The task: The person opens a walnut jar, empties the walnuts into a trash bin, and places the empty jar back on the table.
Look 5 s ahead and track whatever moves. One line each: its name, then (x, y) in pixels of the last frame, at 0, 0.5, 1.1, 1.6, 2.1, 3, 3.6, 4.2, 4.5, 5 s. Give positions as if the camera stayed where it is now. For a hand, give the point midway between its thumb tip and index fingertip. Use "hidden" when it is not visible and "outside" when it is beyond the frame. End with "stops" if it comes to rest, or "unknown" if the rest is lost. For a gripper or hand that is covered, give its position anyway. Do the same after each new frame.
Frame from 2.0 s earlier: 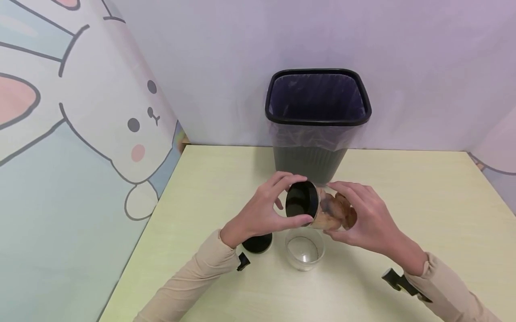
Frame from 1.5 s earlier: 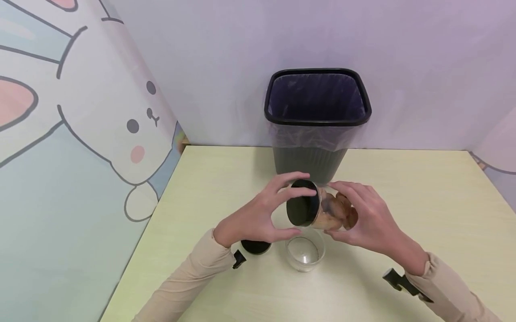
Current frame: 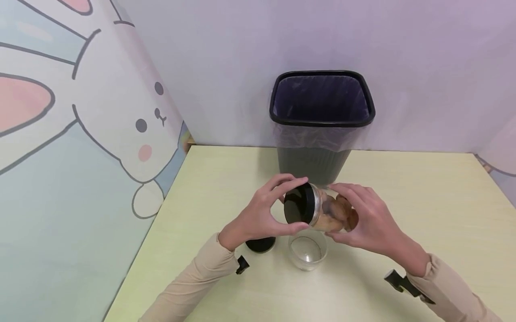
clear plastic jar: (334, 210) (330, 208) (329, 206) (331, 206) (337, 207) (340, 208) stops
black round lid: (298, 205) (290, 199) (285, 195) (280, 191) (276, 191) (273, 192) (268, 192) (266, 195) stops
bunch of walnuts: (338, 213) (334, 211) (335, 210) (339, 210) (346, 210) (349, 211) stops
left hand: (307, 206) (299, 199) (294, 195) (288, 191) (284, 191) (281, 192) (275, 192) (273, 195) stops
right hand: (332, 215) (330, 212) (333, 211) (337, 211) (343, 212) (347, 213) (350, 211) stops

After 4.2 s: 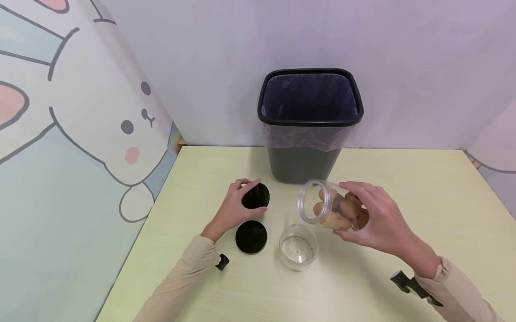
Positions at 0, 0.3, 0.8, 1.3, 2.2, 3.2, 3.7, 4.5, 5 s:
clear plastic jar: (334, 207) (333, 206) (331, 206) (333, 206) (346, 191) (363, 174) (369, 165) (385, 147) (394, 132)
bunch of walnuts: (342, 210) (341, 210) (339, 210) (341, 209) (354, 196) (370, 179) (378, 170) (395, 152) (405, 139)
left hand: (263, 196) (263, 196) (263, 196) (262, 199) (263, 201) (258, 171) (255, 155) (251, 132) (259, 119)
right hand: (340, 211) (339, 212) (339, 211) (340, 210) (354, 196) (371, 178) (381, 169) (399, 152) (406, 140)

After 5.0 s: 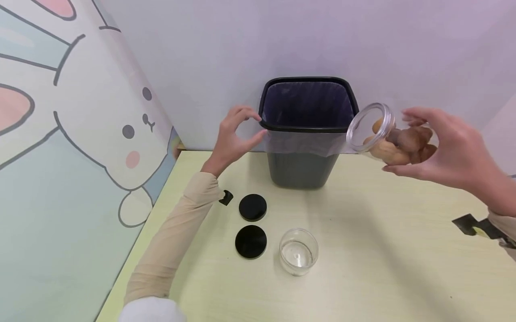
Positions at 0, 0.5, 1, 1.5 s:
clear plastic jar: (390, 137) (395, 124) (395, 117) (393, 108)
bunch of walnuts: (401, 144) (406, 130) (406, 124) (403, 115)
left hand: (261, 124) (272, 127) stops
right hand: (401, 145) (409, 132) (411, 127) (409, 119)

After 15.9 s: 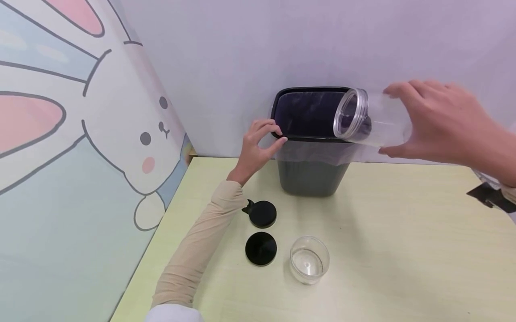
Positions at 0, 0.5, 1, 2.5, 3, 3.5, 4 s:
clear plastic jar: (373, 118) (375, 125) (374, 134) (360, 161) (354, 168) (349, 174) (340, 182)
right hand: (392, 124) (392, 134) (391, 144) (367, 172) (360, 178) (353, 183) (341, 191)

